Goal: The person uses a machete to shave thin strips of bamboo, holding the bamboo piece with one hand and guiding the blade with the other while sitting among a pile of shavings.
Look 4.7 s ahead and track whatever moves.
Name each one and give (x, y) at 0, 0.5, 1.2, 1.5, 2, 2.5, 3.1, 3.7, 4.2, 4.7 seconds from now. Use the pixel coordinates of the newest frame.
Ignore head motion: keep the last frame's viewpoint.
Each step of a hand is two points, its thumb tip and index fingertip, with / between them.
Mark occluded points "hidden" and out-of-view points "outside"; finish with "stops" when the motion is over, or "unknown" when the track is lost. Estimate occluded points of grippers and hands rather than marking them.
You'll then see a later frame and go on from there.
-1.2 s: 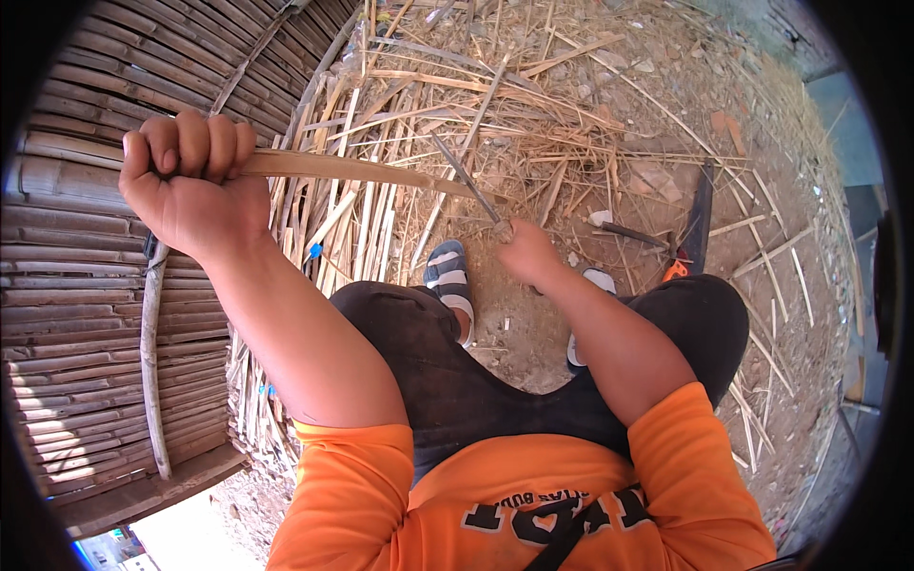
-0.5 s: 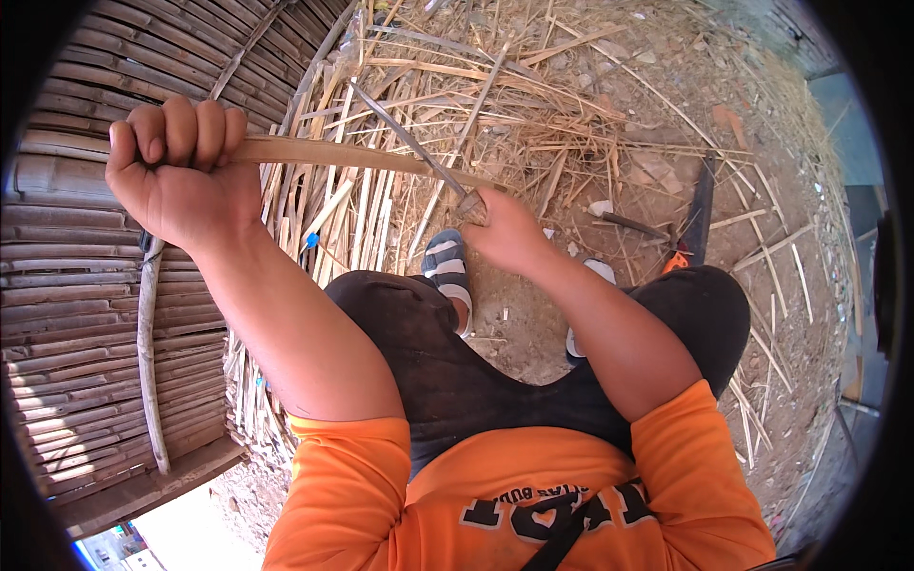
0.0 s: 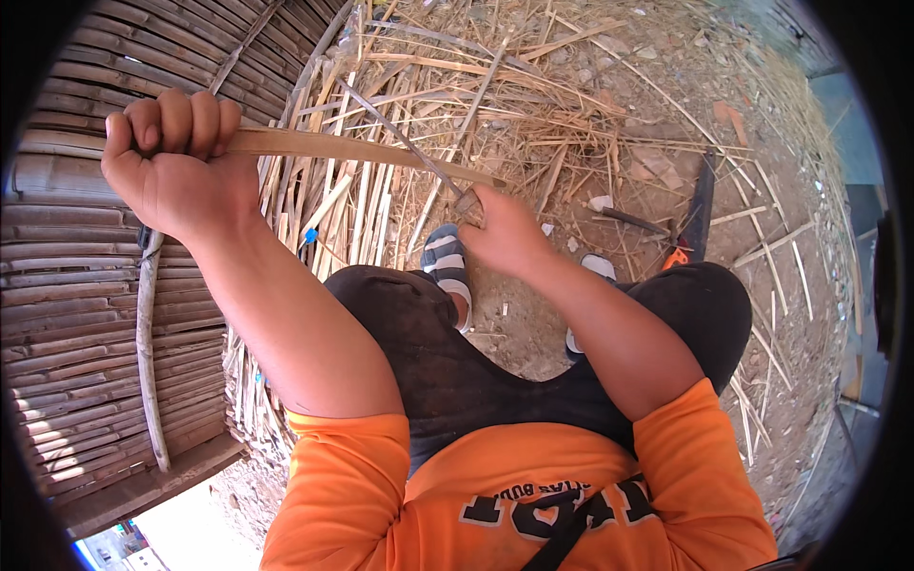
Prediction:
long flat bamboo strip: (337, 147) (338, 148) (331, 153) (328, 154) (338, 155) (333, 160) (323, 165) stops
machete: (417, 150) (432, 154) (381, 149) (449, 172) (479, 192) (487, 195) (451, 193) (412, 172) (431, 179) (464, 192)
left hand: (124, 117)/(155, 146) (121, 114)/(148, 144) (115, 116)/(143, 141) (116, 121)/(142, 144) (94, 137)/(143, 139) (98, 136)/(141, 155) (100, 134)/(135, 158) (105, 121)/(138, 153) (111, 112)/(142, 148) (113, 112)/(138, 148)
right hand: (467, 231)/(474, 202) (473, 227)/(481, 205) (448, 237)/(456, 211) (477, 239)/(486, 219) (494, 244)/(505, 226) (503, 247)/(512, 230) (477, 244)/(486, 220) (468, 252)/(475, 222) (477, 248)/(485, 221) (490, 249)/(500, 228)

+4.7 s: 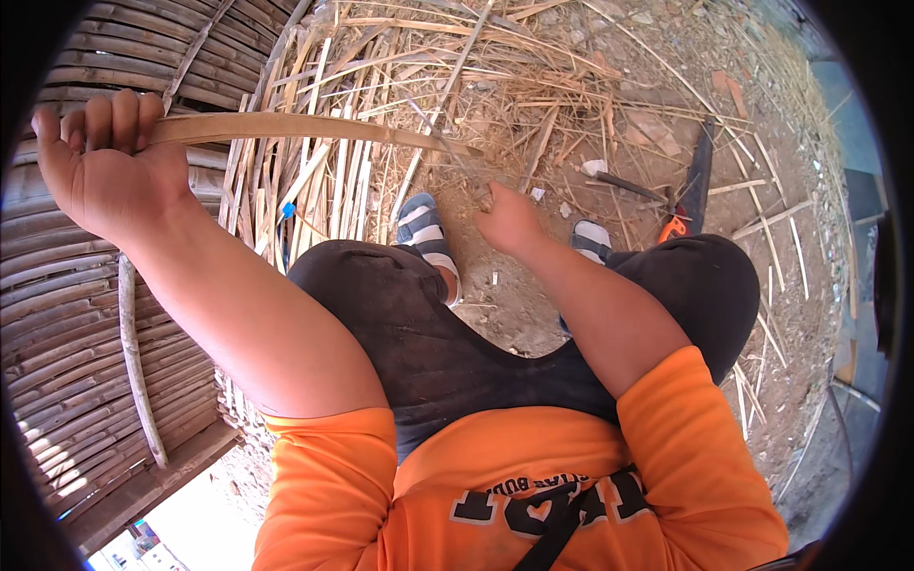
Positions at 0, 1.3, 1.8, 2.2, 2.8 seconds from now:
machete: (450, 156) (440, 152) (370, 112) (443, 148) (427, 139)
right hand: (479, 216)/(490, 194) (454, 210)/(466, 190) (423, 202)/(431, 179) (461, 210)/(473, 196) (455, 211)/(465, 189)

